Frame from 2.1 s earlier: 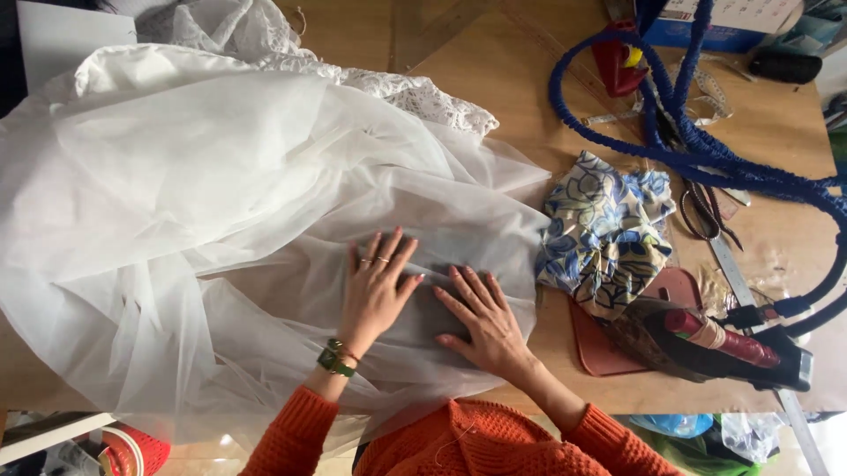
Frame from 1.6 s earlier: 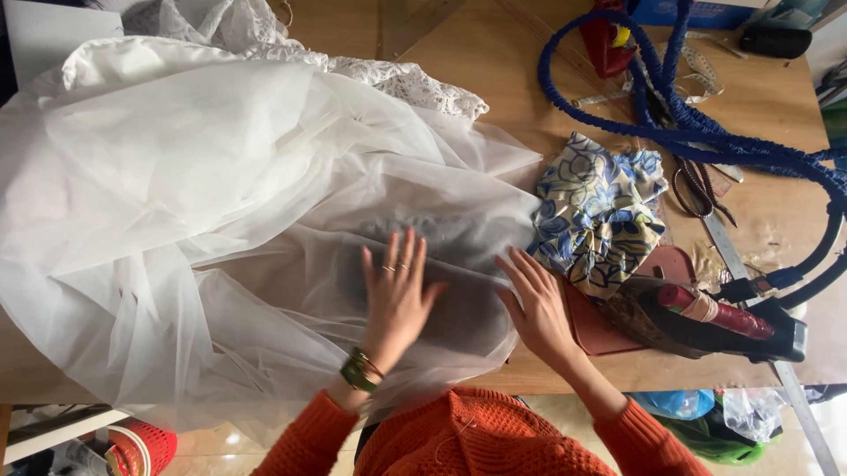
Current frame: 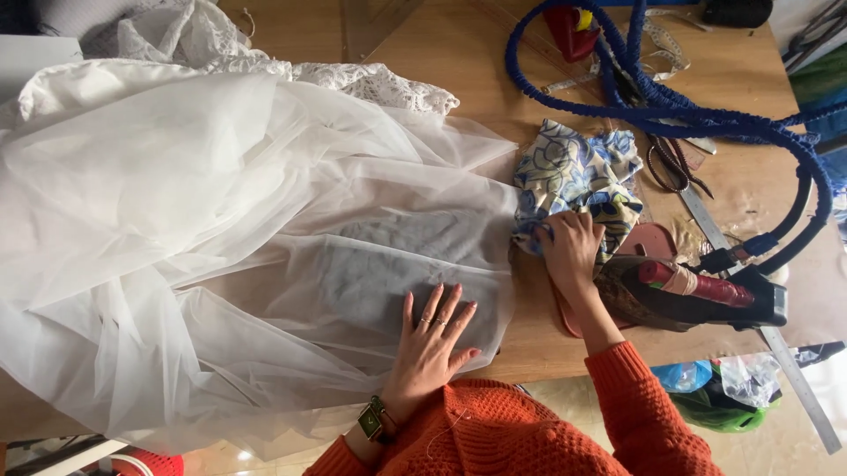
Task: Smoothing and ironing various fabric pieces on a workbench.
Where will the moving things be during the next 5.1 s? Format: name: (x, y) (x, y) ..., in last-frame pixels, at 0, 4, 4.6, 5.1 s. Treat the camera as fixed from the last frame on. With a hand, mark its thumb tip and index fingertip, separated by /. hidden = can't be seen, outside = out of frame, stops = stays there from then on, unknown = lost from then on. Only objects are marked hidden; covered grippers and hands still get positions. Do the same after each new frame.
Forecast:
blue floral cloth: (578, 182) (519, 50) (467, 79) (458, 316)
left hand: (480, 352)/(475, 303) outside (173, 34)/(161, 11) (261, 401)/(277, 379)
right hand: (543, 227)/(547, 222) outside outside (633, 316)/(614, 314)

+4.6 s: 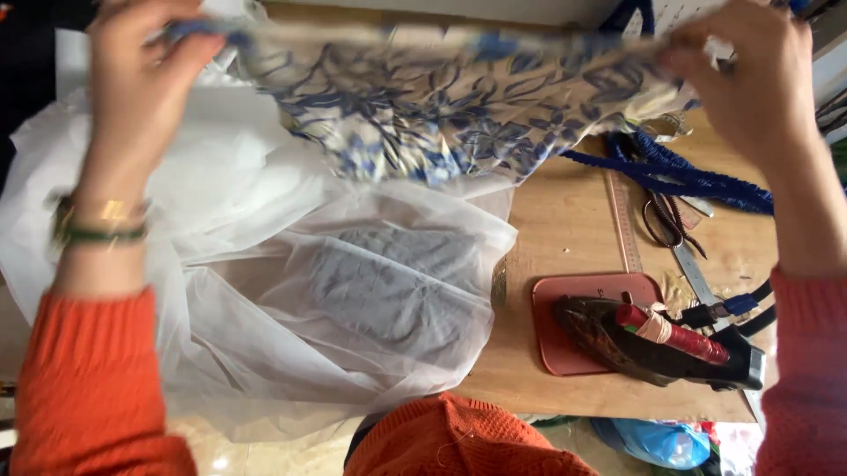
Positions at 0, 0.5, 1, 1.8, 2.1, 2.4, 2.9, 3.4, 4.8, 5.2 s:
blue floral cloth: (443, 99) (415, 303) (409, 299) (407, 289) (414, 285) (411, 270) (418, 270) (417, 279) (417, 283) (408, 286)
steam iron with red handle and blue hose: (658, 344) (658, 344) (658, 344) (658, 344) (658, 344) (658, 344) (658, 344) (658, 344) (595, 334) (424, 277)
left hand: (218, 38)/(212, 19) (231, 366)/(250, 349) (272, 271)/(276, 270) (245, 353)/(259, 353) (273, 310)/(281, 307) (356, 271)/(348, 249) (365, 308)/(376, 303) (422, 313)/(427, 291) (374, 291)/(362, 258) (308, 268)/(331, 244)
right hand: (674, 45)/(672, 45) (591, 342)/(575, 340) (586, 249)/(570, 247) (567, 364)/(556, 363) (548, 291)/(539, 290) (504, 257)/(504, 233) (513, 315)/(505, 306) (447, 331)/(446, 286) (573, 316)/(579, 278) (389, 281)/(404, 253)

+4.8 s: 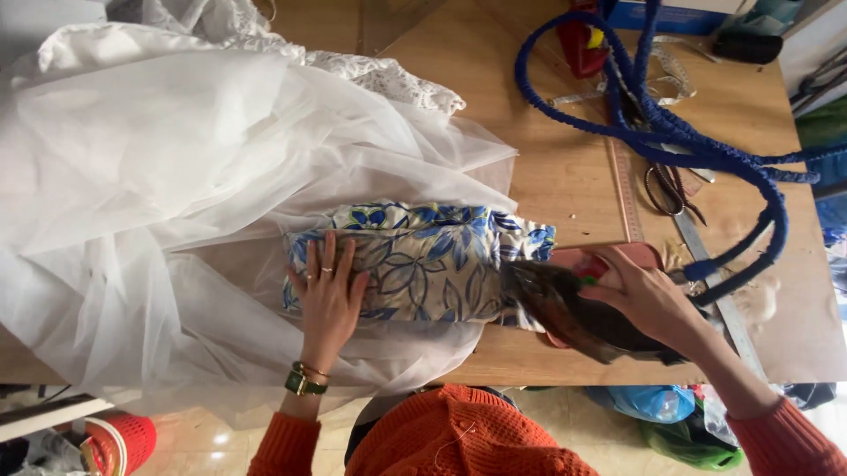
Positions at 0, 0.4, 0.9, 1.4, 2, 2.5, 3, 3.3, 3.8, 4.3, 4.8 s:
steam iron with red handle and blue hose: (602, 311) (411, 261) (409, 250) (401, 257) (400, 265) (428, 265) (430, 265) (435, 264) (464, 263) (502, 271) (614, 309)
left hand: (370, 274)/(355, 239) (299, 253)/(321, 226) (285, 225)/(319, 225) (305, 222)/(304, 256) (308, 259)/(313, 233) (308, 259)/(314, 234) (309, 258)/(308, 236) stops
right hand: (577, 292)/(582, 252) (386, 264)/(400, 234) (385, 273)/(404, 237) (386, 267)/(404, 235) (386, 267)/(406, 236) (407, 263)/(430, 236) (408, 268)/(430, 236) (412, 265)/(433, 238) (437, 268)/(457, 242) (475, 266)/(494, 243) (583, 276)/(601, 267)

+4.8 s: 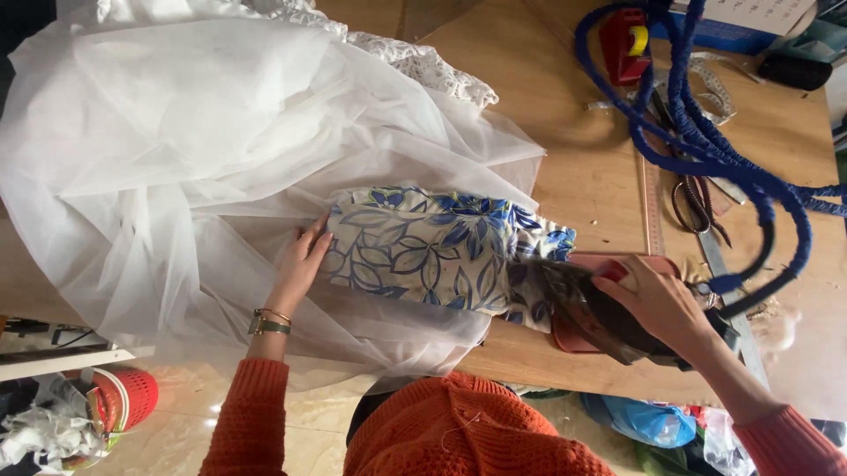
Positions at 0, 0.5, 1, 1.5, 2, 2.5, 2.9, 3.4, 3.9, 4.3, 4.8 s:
white tulle and lace dress: (249, 182) (249, 182) (249, 182) (249, 182) (249, 182) (249, 182) (248, 169) (248, 170) (250, 169) (247, 175) (249, 206)
blue floral cloth: (443, 251) (443, 251) (440, 240) (669, 181) (517, 306) (527, 309) (534, 304) stops
steam iron with red handle and blue hose: (629, 312) (658, 312) stops
left hand: (328, 235)/(328, 214) (325, 232)/(317, 220) (342, 240)/(336, 221) (356, 240)/(350, 209) (435, 283)/(436, 242) (433, 289)/(435, 250) (439, 309)/(443, 269) (418, 314)/(418, 279) (424, 349)/(430, 324) (416, 356)/(420, 344) (281, 259)/(272, 242)
right hand: (598, 282)/(617, 275) (597, 282)/(630, 249) (435, 272)/(438, 268) (765, 206)/(763, 173) (495, 323)/(476, 314) (505, 307)/(515, 289) (483, 312)/(491, 273) (497, 308)/(512, 280) (507, 310)/(507, 296) (513, 294)/(507, 292) (507, 284)/(507, 294)

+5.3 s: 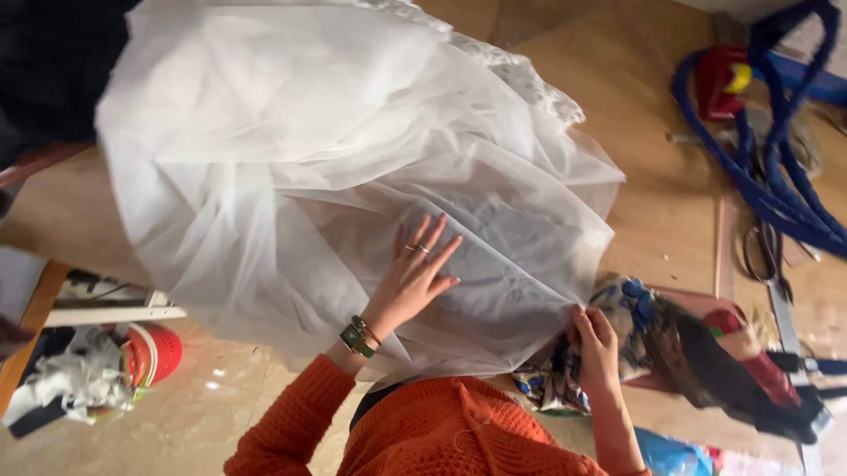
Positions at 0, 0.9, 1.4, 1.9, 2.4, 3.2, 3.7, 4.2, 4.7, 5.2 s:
left hand: (457, 275)/(459, 234) (513, 335)/(528, 295) (513, 321)/(522, 284) (510, 293)/(517, 253) (498, 288)/(505, 247) (532, 306)/(548, 267) (532, 306)/(549, 267) (538, 324)/(548, 289) (530, 330)/(545, 294) (533, 332)/(549, 295)
right hand: (577, 308)/(574, 320) (580, 311)/(563, 315) (569, 313)/(563, 304) (561, 306)/(558, 293) (549, 297)/(553, 291) (552, 295)/(557, 297) (556, 296)/(555, 307) (556, 296)/(549, 320) (566, 295)/(555, 295) (558, 296)/(549, 308)

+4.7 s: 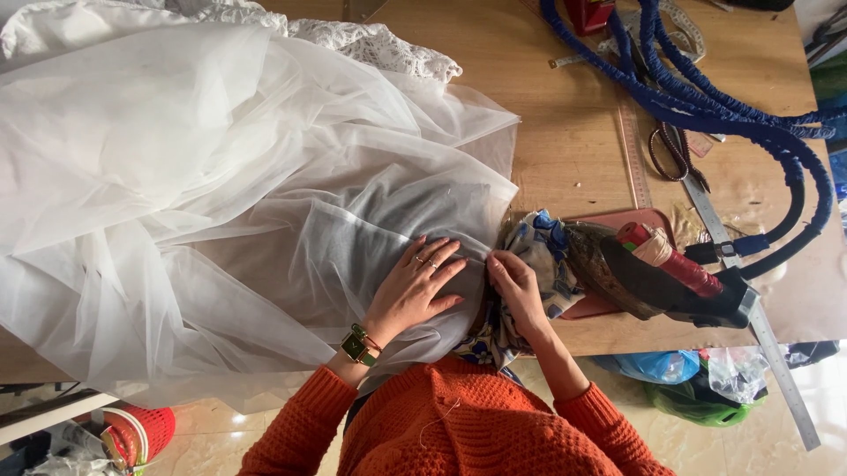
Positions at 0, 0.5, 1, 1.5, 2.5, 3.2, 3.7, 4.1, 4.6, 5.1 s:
blue floral cloth: (529, 275) (529, 275) (529, 275) (529, 275) (529, 275) (529, 275) (529, 275) (529, 275) (529, 275) (528, 243)
left hand: (464, 301)/(468, 261) (466, 302)/(471, 261) (460, 303)/(465, 260) (455, 291)/(460, 247) (341, 202)/(334, 181) (452, 261)/(458, 226) (454, 261)/(454, 224) (389, 219)/(376, 182) (460, 276)/(466, 248) (438, 241)/(439, 227)
right hand: (489, 256)/(483, 258) (485, 258)/(480, 272) (507, 221)/(507, 214) (469, 164)/(477, 161) (457, 260)/(464, 221) (482, 261)/(499, 224) (459, 262)/(473, 219) (458, 261)/(474, 216) (488, 252)/(492, 230) (499, 216)/(502, 211)

